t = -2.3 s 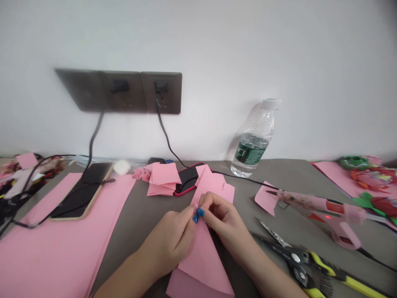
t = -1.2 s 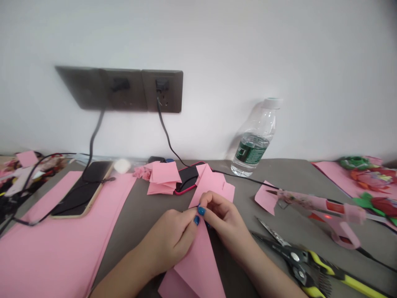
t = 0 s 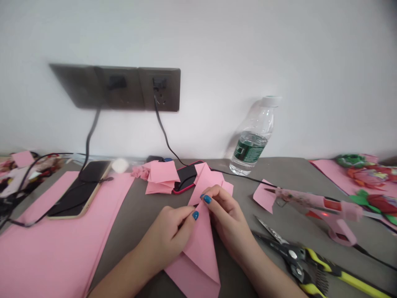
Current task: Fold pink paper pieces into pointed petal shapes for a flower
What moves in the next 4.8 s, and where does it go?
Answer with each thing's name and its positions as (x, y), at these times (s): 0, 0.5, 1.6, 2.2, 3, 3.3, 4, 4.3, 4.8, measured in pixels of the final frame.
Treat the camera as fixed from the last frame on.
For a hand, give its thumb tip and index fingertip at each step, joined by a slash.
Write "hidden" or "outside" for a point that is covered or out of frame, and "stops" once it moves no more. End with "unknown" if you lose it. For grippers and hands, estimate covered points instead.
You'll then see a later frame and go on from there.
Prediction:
folded pink paper sheet: (198, 252) (197, 252) (202, 238) (204, 239) (205, 245) (205, 249) stops
left hand: (195, 214)/(184, 232) (194, 214)/(182, 230) (203, 218)/(192, 229) (201, 215)/(189, 231) (199, 217)/(184, 236) stops
right hand: (204, 196)/(203, 203) (204, 193)/(204, 201) (202, 197)/(202, 207) (201, 197)/(206, 210) (207, 195)/(195, 202) (211, 192)/(198, 197) (223, 185)/(209, 197) (217, 188)/(207, 196) (221, 189)/(212, 197)

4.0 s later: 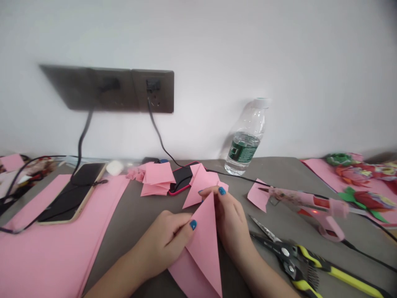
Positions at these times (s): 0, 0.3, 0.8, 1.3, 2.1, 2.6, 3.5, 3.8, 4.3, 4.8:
folded pink paper sheet: (200, 252) (199, 251) (199, 252) (201, 254) (197, 250) (200, 254) (198, 250) (196, 258) (198, 259) (202, 262)
right hand: (218, 186)/(204, 198) (211, 189)/(202, 197) (214, 190)/(206, 197) (213, 192)/(208, 203) (209, 193)/(204, 205) (207, 195)/(210, 211) (207, 193)/(207, 205) (196, 202)/(201, 216) (193, 204)/(193, 216) (190, 208)/(194, 219)

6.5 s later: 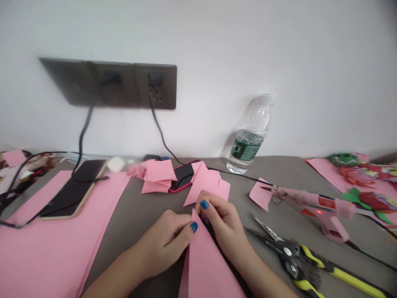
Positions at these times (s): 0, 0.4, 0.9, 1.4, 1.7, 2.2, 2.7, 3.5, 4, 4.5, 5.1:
folded pink paper sheet: (207, 264) (205, 263) (200, 257) (202, 234) (203, 228) (203, 225) (201, 233) (202, 237) (203, 223) (199, 234) (195, 263)
left hand: (196, 222)/(181, 242) (197, 222)/(184, 242) (197, 221)/(187, 242) (196, 208)/(190, 226) (198, 216)/(186, 229) (194, 208)/(180, 229) (191, 210)/(176, 230) (191, 210)/(177, 230) (192, 210)/(179, 227) (191, 206)/(182, 225) (188, 204)/(179, 225)
right hand: (198, 200)/(199, 219) (196, 202)/(201, 215) (198, 199)/(203, 215) (195, 199)/(198, 207) (200, 194)/(205, 204) (202, 193)/(205, 203) (207, 189)/(197, 203) (212, 186)/(212, 206) (201, 195)/(202, 206) (195, 202)/(194, 211) (184, 219)/(182, 240)

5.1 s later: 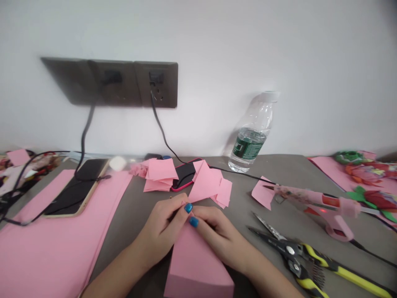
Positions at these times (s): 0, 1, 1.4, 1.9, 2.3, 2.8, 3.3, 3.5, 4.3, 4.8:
folded pink paper sheet: (197, 261) (180, 203) (188, 202) (196, 201) (198, 211) stops
left hand: (190, 203)/(181, 223) (155, 171)/(160, 171) (182, 190)/(182, 193) (182, 195)/(179, 212) (186, 199)/(189, 205) (188, 200)/(189, 194) (189, 201)/(194, 197) (186, 199)/(192, 198) (184, 199)/(191, 199) (184, 199)/(191, 196)
right hand: (186, 218)/(184, 238) (205, 191)/(211, 212) (206, 189)/(203, 199) (210, 187)/(206, 191) (194, 200)/(190, 202) (196, 198)/(190, 196) stops

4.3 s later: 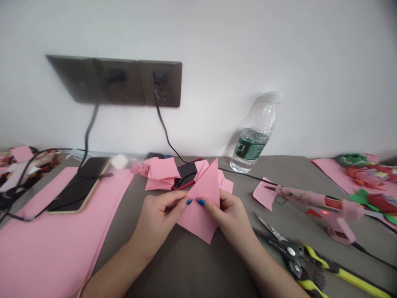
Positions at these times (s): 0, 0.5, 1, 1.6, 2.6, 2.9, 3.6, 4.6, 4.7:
folded pink paper sheet: (201, 209) (201, 210) (202, 212) (205, 215) (205, 214) (206, 214) (208, 214) (205, 216) (204, 220)
left hand: (186, 198)/(192, 199) (186, 198)/(193, 195) (187, 199)/(194, 203) (192, 202)/(192, 216) (195, 205)/(194, 216) (195, 206)/(192, 221) (196, 207)/(194, 222) (192, 205)/(187, 225) (193, 207)/(184, 227)
right hand: (197, 198)/(193, 195) (197, 198)/(192, 194) (200, 196)/(195, 191) (212, 187)/(195, 196) (199, 197)/(198, 202) (199, 197)/(199, 201) (199, 197)/(203, 207) (196, 200)/(197, 206) (194, 202)/(195, 208)

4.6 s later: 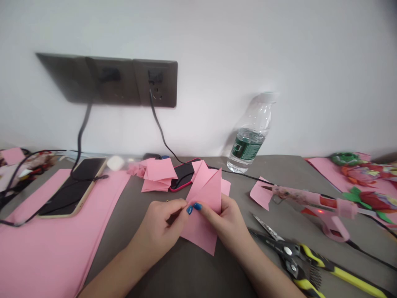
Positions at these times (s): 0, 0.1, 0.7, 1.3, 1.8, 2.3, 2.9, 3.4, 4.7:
folded pink paper sheet: (202, 218) (201, 221) (200, 227) (198, 231) (201, 246) (198, 227) (197, 227) (191, 255) (178, 251)
left hand: (189, 207)/(184, 227) (190, 208)/(181, 229) (187, 211)/(174, 229) (188, 211)/(174, 229) (189, 216)/(171, 228) (183, 206)/(169, 221) (187, 205)/(172, 223) (190, 201)/(182, 221) (173, 189)/(161, 208)
right hand: (192, 201)/(194, 207) (191, 203)/(192, 209) (191, 203)/(190, 211) (191, 205)/(182, 205) (217, 178)/(206, 188) (202, 191)/(209, 214) (192, 203)/(197, 215) (181, 226)/(187, 240) (183, 215)/(203, 232)

